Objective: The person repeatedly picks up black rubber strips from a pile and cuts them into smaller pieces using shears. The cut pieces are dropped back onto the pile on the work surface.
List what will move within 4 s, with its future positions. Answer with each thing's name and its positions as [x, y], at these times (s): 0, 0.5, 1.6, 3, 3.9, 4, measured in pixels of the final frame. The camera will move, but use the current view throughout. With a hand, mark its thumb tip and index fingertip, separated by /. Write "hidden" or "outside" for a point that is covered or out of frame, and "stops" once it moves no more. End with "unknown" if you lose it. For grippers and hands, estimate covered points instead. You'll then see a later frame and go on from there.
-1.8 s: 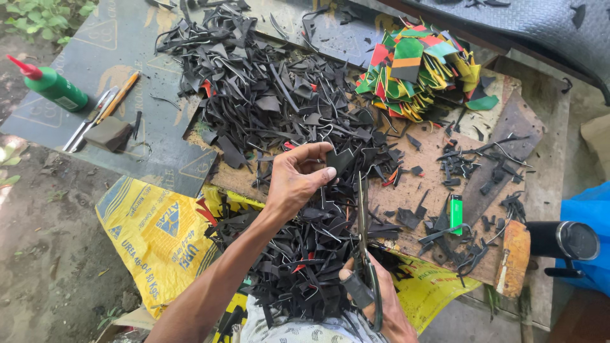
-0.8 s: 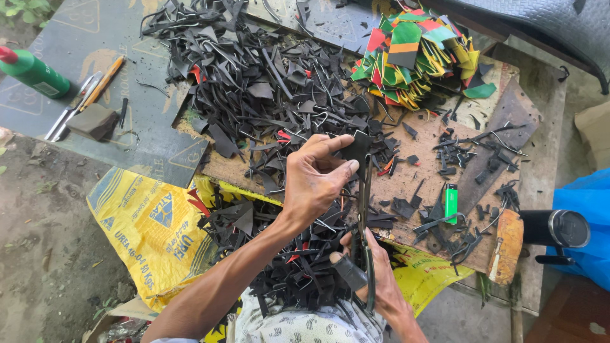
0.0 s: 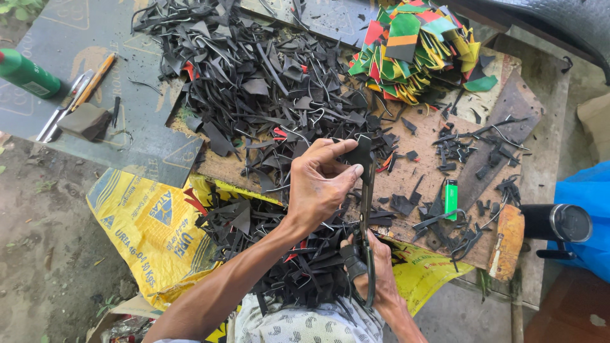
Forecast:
large black-handled shears: [365, 227] [367, 229] [365, 231] [366, 236] [377, 232] [377, 232]
small angular black rubber piece: [358, 152] [361, 157] [361, 163] [363, 182] stops
left hand: [360, 170]/[357, 142] [364, 173]/[359, 147] [363, 179]/[364, 155] [365, 186]/[368, 171] [361, 180]/[349, 149] [361, 179]/[353, 155]
right hand: [344, 245]/[351, 249] [352, 252]/[351, 251] [342, 254]/[353, 256] [342, 255]/[351, 257] [352, 247]/[356, 258] [353, 249]/[359, 259]

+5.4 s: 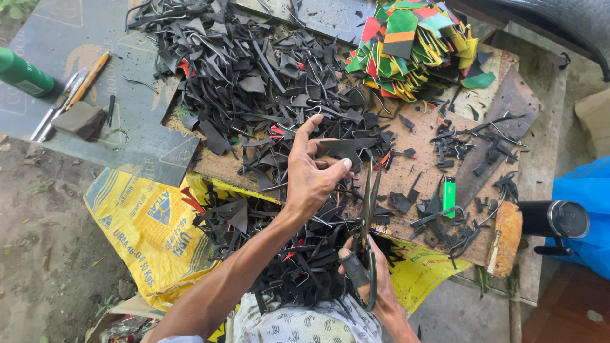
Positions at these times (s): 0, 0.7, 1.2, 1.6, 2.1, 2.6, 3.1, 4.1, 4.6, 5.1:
large black-handled shears: [366, 232] [365, 229] [368, 232] [368, 230] [387, 227] [411, 235] [411, 234] [406, 222] [403, 212] [396, 174]
small angular black rubber piece: [348, 151] [357, 167] [361, 175] [365, 178] [360, 172] hidden hidden hidden hidden hidden
heap of black rubber scraps: [249, 76] [249, 76] [249, 76] [249, 76] [249, 76] [249, 76] [249, 76] [249, 76] [249, 76] [271, 98]
left hand: [347, 161]/[323, 121] [361, 170]/[356, 156] [367, 177]/[364, 165] [369, 184]/[367, 171] [359, 181]/[350, 154] [357, 56]/[346, 31] [392, 144]/[396, 115] [293, 193]/[302, 145] [249, 74]/[204, 10] [256, 91]/[249, 59]
right hand: [343, 252]/[347, 252] [337, 243]/[346, 243] [351, 243]/[353, 255] [351, 244]/[353, 256] [372, 237]/[371, 255] [395, 242]/[393, 261] [395, 242]/[393, 260] [391, 235]/[389, 247] [391, 215]/[392, 229] [392, 185]/[404, 203]

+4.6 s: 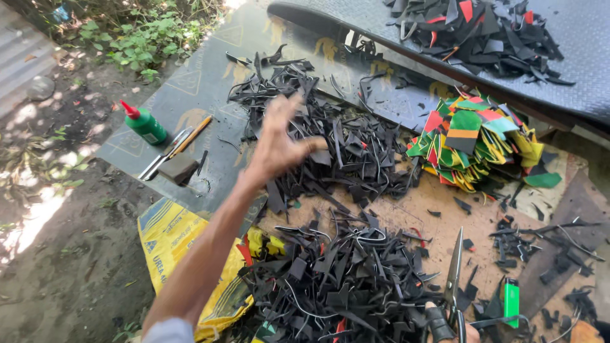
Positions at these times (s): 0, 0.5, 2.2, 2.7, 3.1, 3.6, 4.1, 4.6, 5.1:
large black-handled shears: [451, 300] [447, 258] [458, 272] [453, 269] [450, 267] [446, 264] [440, 255] [429, 269] [459, 308]
heap of black rubber scraps: [319, 143] [332, 163] [337, 234] [337, 234] [337, 234] [342, 240] [338, 245] [348, 264] [347, 278]
left hand: [325, 147]/[299, 95] [323, 157]/[321, 130] [315, 83]/[302, 72] [286, 68]/[273, 57] [316, 83]/[321, 82] [318, 160]/[334, 151] [315, 158]/[307, 144] [372, 216]/[379, 177] [344, 216]/[322, 169]
right hand: [437, 301]/[436, 318] [442, 269]/[453, 291] [450, 287]/[461, 285] unknown

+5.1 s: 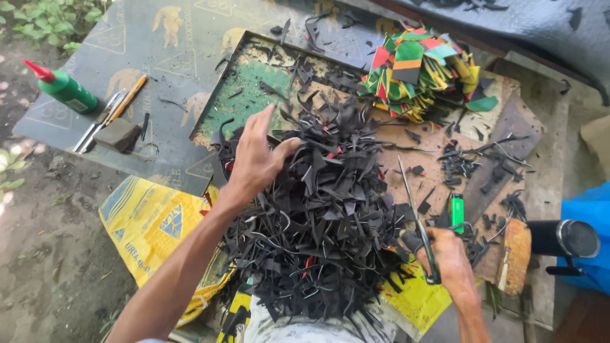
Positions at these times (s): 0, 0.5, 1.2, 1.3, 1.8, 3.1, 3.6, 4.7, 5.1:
large black-handled shears: [421, 229] [402, 243] [413, 240] [421, 229] [436, 183] [412, 200] [425, 217] [439, 204] [485, 220]
long black rubber strip: hidden hidden [322, 106] [320, 109] [352, 129] [350, 118] [331, 129] [371, 197] [351, 142]
left hand: [304, 157]/[277, 114] [293, 229]/[297, 196] [317, 122]/[317, 117] [318, 121]/[319, 118] [345, 115]/[346, 110] [328, 19]/[328, 6] [285, 40]/[283, 33] [340, 176]/[355, 168] [347, 152]/[353, 134]
right hand: [418, 248]/[421, 233] [402, 264]/[408, 257] [401, 259]/[408, 261] [402, 250]/[407, 257] [403, 202]/[395, 205] [383, 227]/[378, 222] [407, 243]/[397, 242] [417, 232]/[417, 232] [462, 236]/[450, 232]

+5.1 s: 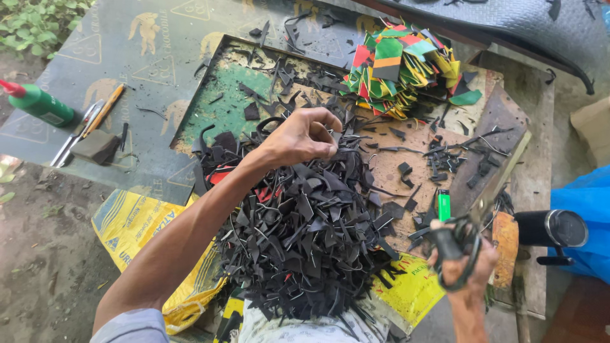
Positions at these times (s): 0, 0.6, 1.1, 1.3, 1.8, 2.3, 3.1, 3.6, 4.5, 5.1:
large black-handled shears: [474, 214] [363, 236] [384, 225] [400, 219] [461, 172] [504, 183] [493, 176] [488, 184] [450, 213] [445, 220]
long black rubber strip: [335, 143] [355, 164] [353, 166] [339, 159] [386, 189] [387, 181] [381, 187] [374, 138] hidden hidden
left hand: [331, 153]/[337, 134] [348, 174]/[355, 156] [317, 163]/[327, 144] [323, 161]/[334, 144] [360, 195]/[370, 181] [315, 172]/[329, 159] [309, 185]/[324, 178] [324, 137]/[342, 118] [357, 108]/[356, 75] [338, 85]/[340, 80]
right hand: [451, 231]/[440, 227] [349, 252]/[352, 262] [367, 242]/[364, 256] [384, 237]/[374, 240] [426, 176]/[420, 177] [472, 180]/[464, 175] [464, 178]/[456, 173] [473, 203]/[457, 193] [423, 234]/[422, 239] [414, 239]/[415, 245]

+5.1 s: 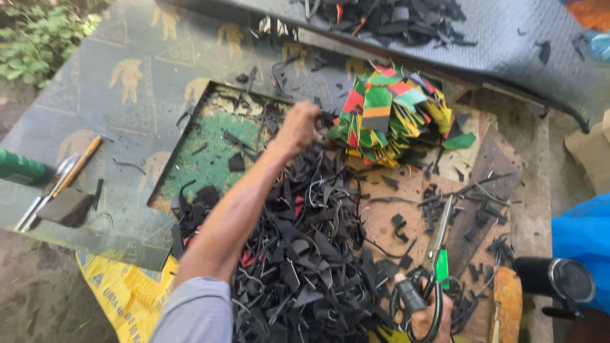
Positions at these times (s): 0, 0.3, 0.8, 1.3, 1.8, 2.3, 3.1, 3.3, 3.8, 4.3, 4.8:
large black-handled shears: [435, 265] [432, 256] [407, 256] [402, 260] [392, 264] [393, 262] [384, 248] [383, 248] [378, 242] [375, 257] [373, 256]
heap of black rubber scraps: [291, 262] [291, 262] [282, 258] [281, 259] [272, 276] [241, 330] stops
broad dark rubber piece: hidden hidden hidden hidden hidden [302, 227] [325, 250] [318, 237] [323, 260] [328, 249] [327, 252]
flat red scrap: [196, 232] [196, 232] [196, 232] [196, 232] [224, 252] [296, 331] stops
left hand: [319, 120]/[322, 113] [317, 154]/[317, 127] [303, 187]/[298, 155] [189, 182]/[174, 166] [248, 200]/[247, 186] [278, 222]/[281, 211] [315, 260]/[322, 243] [309, 235]/[307, 236] [311, 273]/[310, 258] [322, 264]/[327, 231] [322, 268]/[333, 231]
right hand: [401, 285]/[404, 291] [401, 276]/[404, 287] [382, 276]/[387, 286] [382, 281]/[387, 288] [368, 285]/[379, 298] [366, 285]/[365, 291] [358, 269]/[351, 266] [353, 265]/[347, 266] [349, 272]/[347, 273] [346, 276]/[342, 279] [344, 281]/[346, 276]

